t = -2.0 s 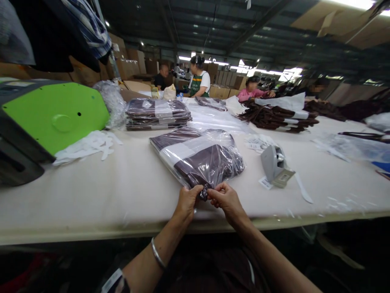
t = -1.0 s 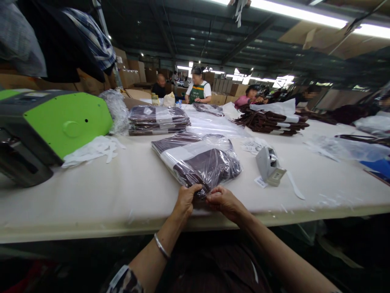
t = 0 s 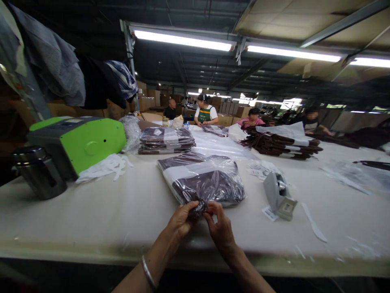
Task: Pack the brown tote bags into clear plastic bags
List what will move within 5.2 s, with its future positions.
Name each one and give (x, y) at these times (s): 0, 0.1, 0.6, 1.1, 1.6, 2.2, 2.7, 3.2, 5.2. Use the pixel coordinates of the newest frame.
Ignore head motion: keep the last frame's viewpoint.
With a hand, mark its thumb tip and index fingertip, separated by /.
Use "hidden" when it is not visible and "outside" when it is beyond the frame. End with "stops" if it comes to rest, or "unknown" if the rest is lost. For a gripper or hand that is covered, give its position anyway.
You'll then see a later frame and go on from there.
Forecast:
brown tote bag in clear plastic: (202, 179) (203, 181) (206, 179) (207, 178) (211, 178) (214, 183) (208, 185) (207, 180) (176, 113)
left hand: (199, 203)/(197, 201) (199, 204)/(197, 202) (200, 203)/(196, 203) (203, 198)/(202, 198) (206, 195)/(209, 196) (180, 212)/(179, 213) (175, 162)/(172, 164) (180, 171)/(175, 177) (186, 130)/(183, 129)
right hand: (208, 213)/(207, 207) (207, 213)/(205, 209) (206, 215)/(199, 214) (207, 207)/(200, 204) (216, 203)/(212, 203) (254, 230)/(253, 218) (244, 198)/(240, 205) (240, 183)/(238, 188) (171, 88)/(172, 91)

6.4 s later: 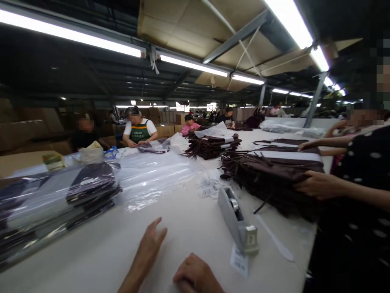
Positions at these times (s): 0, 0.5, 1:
left hand: (161, 230)/(160, 220) (175, 249)/(179, 234) (175, 248)/(179, 233)

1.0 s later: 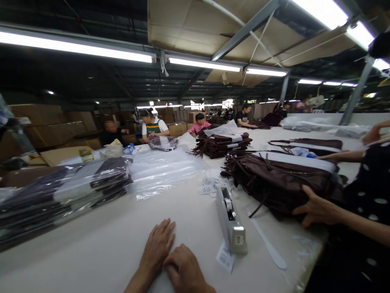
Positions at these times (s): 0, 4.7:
left hand: (170, 236)/(175, 224) outside
right hand: (169, 269)/(164, 268) outside

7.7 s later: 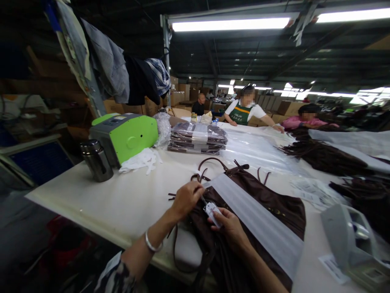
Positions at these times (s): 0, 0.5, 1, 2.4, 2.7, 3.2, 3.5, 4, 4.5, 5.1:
left hand: (204, 191)/(204, 194) (208, 179)/(205, 186) (214, 187)/(216, 188) (207, 201)/(208, 199) (195, 197)/(197, 187) (199, 218)/(202, 213) (196, 219)/(199, 216) (204, 202)/(206, 202) (207, 220)/(213, 210) (209, 201)/(208, 198)
right hand: (212, 211)/(212, 212) (212, 212)/(211, 213) (212, 212)/(214, 213) (222, 213)/(222, 207) (229, 219)/(225, 216) (218, 215)/(216, 211) (217, 213)/(214, 208) (212, 217)/(212, 213) (206, 215)/(204, 210) (220, 204)/(217, 203)

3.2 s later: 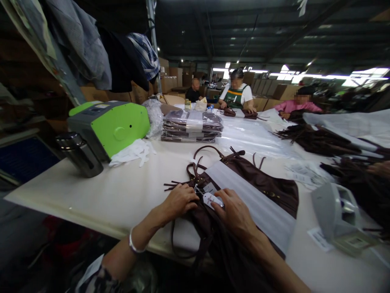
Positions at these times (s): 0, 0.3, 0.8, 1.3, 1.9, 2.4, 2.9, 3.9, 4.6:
brown tote bag with white band and tag: (244, 205) (243, 207) (245, 209) (245, 209) (247, 204) (244, 202) (228, 201) (216, 200) (218, 200)
left hand: (196, 206)/(199, 201) (192, 207)/(196, 203) (199, 191)/(202, 191) (204, 207)/(210, 197) (205, 190)/(204, 186) (198, 182)/(194, 180) (185, 190)/(185, 190) (178, 180)/(175, 175) (167, 197)/(165, 192)
right hand: (214, 202)/(213, 198) (213, 199)/(211, 195) (208, 205)/(209, 200) (202, 203)/(200, 198) (216, 192)/(214, 191) (207, 197)/(206, 191) (186, 192)/(184, 185) (185, 204)/(179, 196) (191, 216)/(189, 200)

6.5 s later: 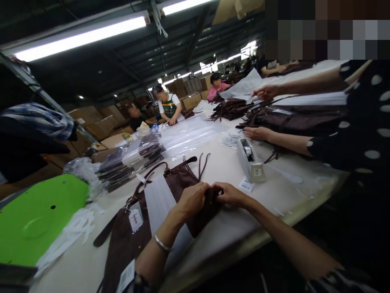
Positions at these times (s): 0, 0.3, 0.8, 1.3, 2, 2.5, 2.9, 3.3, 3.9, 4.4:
brown tote bag with white band and tag: (163, 216) (165, 220) (162, 221) (166, 222) (168, 216) (166, 214) (162, 217) (172, 221) (167, 227) (167, 230)
left hand: (202, 196)/(212, 192) (206, 206)/(213, 209) (215, 215)/(220, 218) (185, 201)/(185, 188) (188, 206)/(186, 191) (185, 206)/(184, 190) (187, 208)/(186, 192) (186, 205)/(185, 191) (139, 269)/(139, 250) outside/(106, 290)
right hand: (219, 201)/(209, 194) (219, 203)/(211, 204) (193, 189)/(194, 196) (196, 188)/(199, 192) (184, 173)/(189, 171) (187, 171)/(191, 174) (172, 169)/(174, 160) (191, 190)/(191, 181) (199, 215)/(196, 201) (215, 211)/(217, 206)

